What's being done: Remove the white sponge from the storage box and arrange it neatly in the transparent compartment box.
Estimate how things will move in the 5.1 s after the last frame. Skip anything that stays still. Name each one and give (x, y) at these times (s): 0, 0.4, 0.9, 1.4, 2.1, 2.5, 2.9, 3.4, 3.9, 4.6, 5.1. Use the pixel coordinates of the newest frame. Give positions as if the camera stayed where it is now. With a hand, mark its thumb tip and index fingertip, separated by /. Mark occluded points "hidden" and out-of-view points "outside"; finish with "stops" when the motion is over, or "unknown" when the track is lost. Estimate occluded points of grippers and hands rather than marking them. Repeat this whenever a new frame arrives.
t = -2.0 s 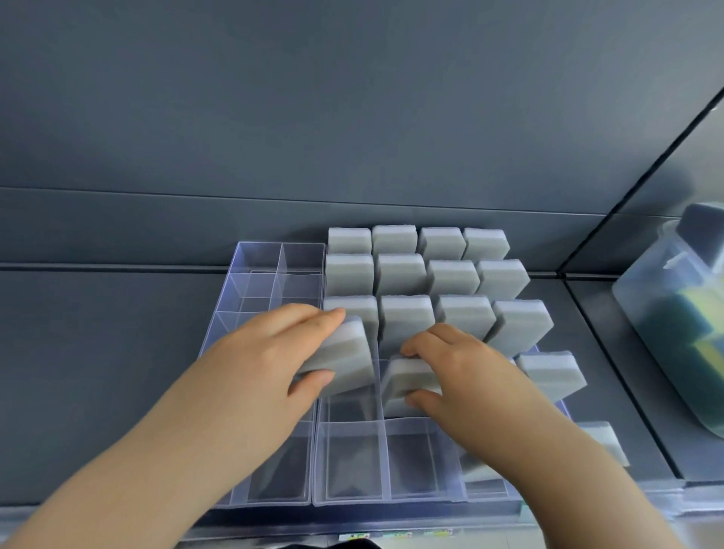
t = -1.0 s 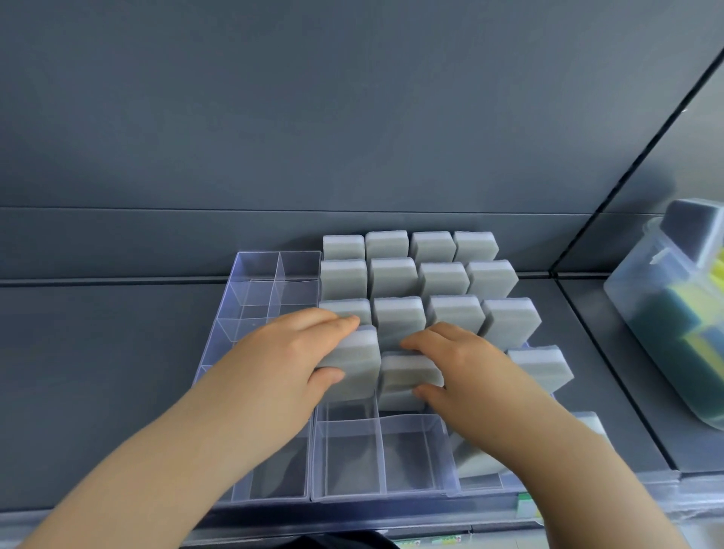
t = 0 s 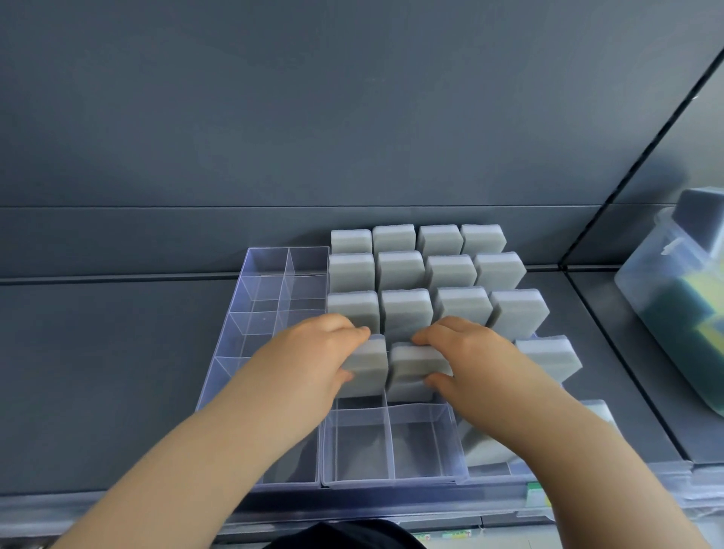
white sponge: (364, 367) (364, 377) stops
white sponge: (414, 371) (414, 373) (414, 367) (412, 367) (429, 298) (432, 349) (423, 371) (416, 369) stops
left hand: (358, 350)/(380, 304) (359, 363)/(378, 316) (363, 361)/(373, 303) (365, 352)/(373, 305) (418, 278)/(418, 246) (445, 336)/(444, 291) (427, 364)/(424, 323) (423, 366)/(420, 315) (376, 359)/(374, 305) outside/(350, 522) outside
right hand: (420, 361)/(401, 322) (415, 364)/(398, 322) (433, 359)/(414, 302) (410, 353)/(387, 310) (439, 344)/(443, 287) (461, 351)/(458, 299) (449, 357)/(438, 316) (436, 366)/(419, 320) (416, 361)/(401, 313) outside/(441, 499) outside

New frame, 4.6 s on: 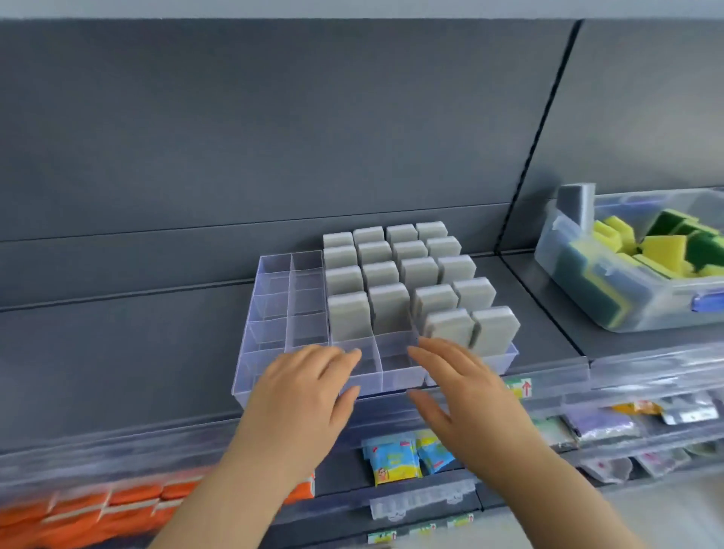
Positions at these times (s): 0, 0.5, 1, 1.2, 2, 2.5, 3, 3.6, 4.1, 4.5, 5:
white sponge: (576, 206) (576, 206) (576, 206) (576, 206) (576, 206) (580, 220) (687, 215) (685, 214) (690, 212) (684, 227) (688, 228)
white sponge: hidden hidden hidden hidden hidden (671, 281) (671, 281) (672, 279) (705, 190) (667, 225) (652, 229)
left hand: (350, 402)/(355, 364) (629, 464)/(617, 428) outside outside outside/(698, 228) (690, 244)/(678, 227) (653, 283)/(633, 265) (654, 293)/(631, 251) (671, 182)/(661, 165) (638, 228)/(631, 202) (633, 252)/(659, 246)
right hand: (407, 390)/(405, 344) outside outside outside outside/(706, 182) (596, 191)/(574, 186) (711, 206)/(704, 183) (713, 191)/(697, 182) (711, 189)/(692, 177) (703, 209)/(683, 192) (712, 216)/(690, 188)

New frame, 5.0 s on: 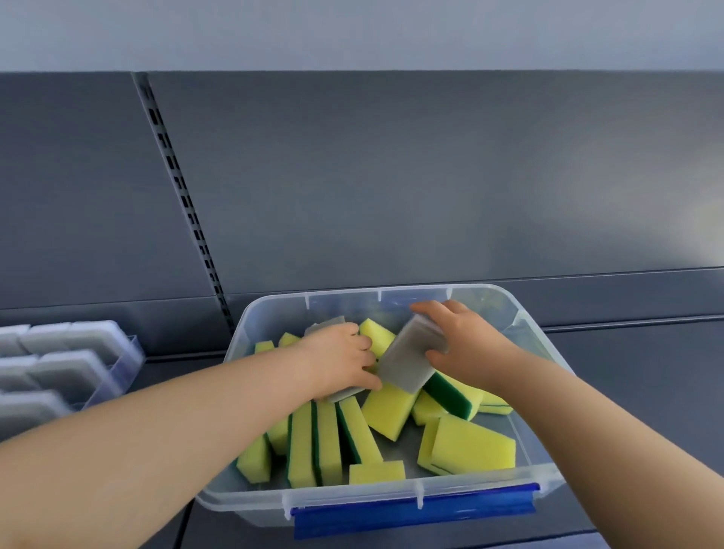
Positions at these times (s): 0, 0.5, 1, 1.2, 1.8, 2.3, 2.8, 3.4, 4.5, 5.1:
white sponge: (411, 354) (446, 339) (392, 475) outside outside outside outside outside outside outside
white sponge: (335, 360) (368, 350) outside outside hidden outside outside outside outside outside
left hand: (336, 383)/(382, 375) (370, 376)/(372, 320) outside/(238, 490) outside unknown
right hand: (427, 345)/(406, 300) (464, 339)/(453, 285) (403, 504)/(385, 421) outside outside outside outside outside outside outside

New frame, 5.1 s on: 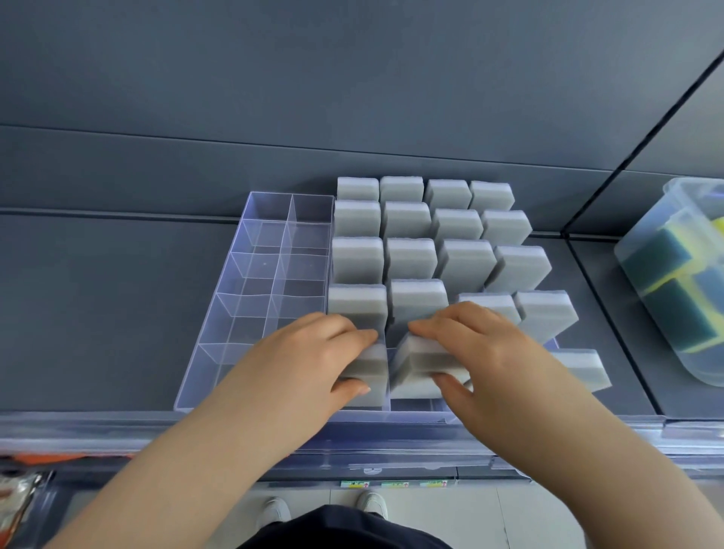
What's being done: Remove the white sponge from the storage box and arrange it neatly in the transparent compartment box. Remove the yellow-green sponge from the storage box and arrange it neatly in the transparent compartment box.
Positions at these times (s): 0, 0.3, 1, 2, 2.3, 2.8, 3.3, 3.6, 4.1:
left hand: (357, 400)/(368, 344) (372, 373)/(385, 318) (391, 389)/(388, 341) outside outside outside outside outside outside
right hand: (436, 366)/(399, 317) (416, 369)/(383, 326) (427, 406)/(417, 338) outside unknown

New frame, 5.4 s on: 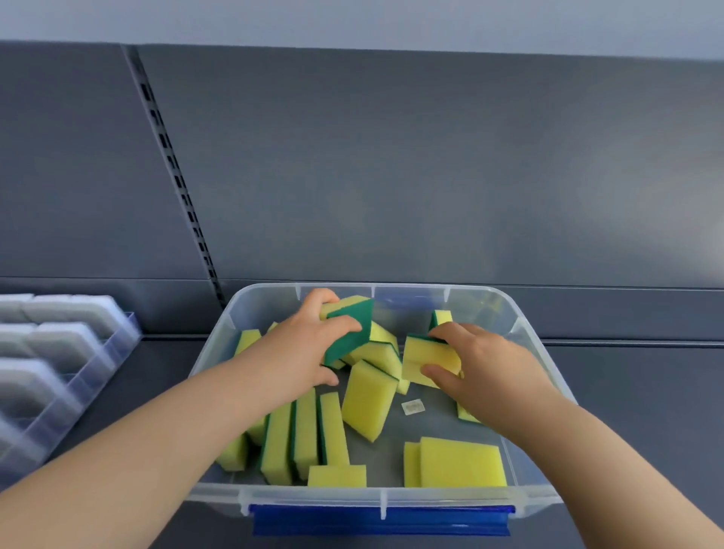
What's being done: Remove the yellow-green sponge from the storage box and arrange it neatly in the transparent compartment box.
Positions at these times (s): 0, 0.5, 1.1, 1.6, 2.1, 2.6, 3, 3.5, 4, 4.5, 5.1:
yellow-green sponge: (431, 360) (400, 372) (477, 515) outside outside outside outside outside outside outside outside
yellow-green sponge: (346, 326) (332, 371) (341, 529) outside outside outside outside outside outside outside outside
left hand: (338, 373)/(360, 326) (342, 389)/(308, 347) outside/(341, 521) outside unknown
right hand: (418, 361)/(424, 327) (387, 376)/(398, 340) outside/(499, 516) outside outside outside outside outside outside outside outside

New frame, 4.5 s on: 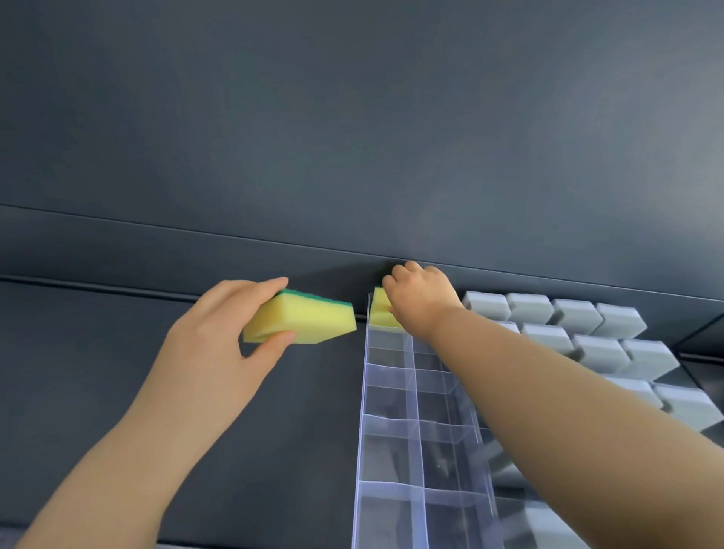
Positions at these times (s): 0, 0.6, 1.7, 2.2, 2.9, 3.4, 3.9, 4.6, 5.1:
yellow-green sponge: (384, 309) (405, 295) (405, 295) (405, 295) (405, 295) hidden hidden hidden hidden
yellow-green sponge: (300, 318) (391, 300) (396, 321) (397, 327) (397, 327) hidden hidden hidden hidden
left hand: (284, 340)/(288, 284) (390, 295)/(394, 266) (401, 306)/(403, 283) (403, 328)/(404, 283) unknown
right hand: (398, 304)/(392, 286) (425, 295)/(425, 280) (421, 300)/(412, 290) (422, 326)/(435, 278) unknown

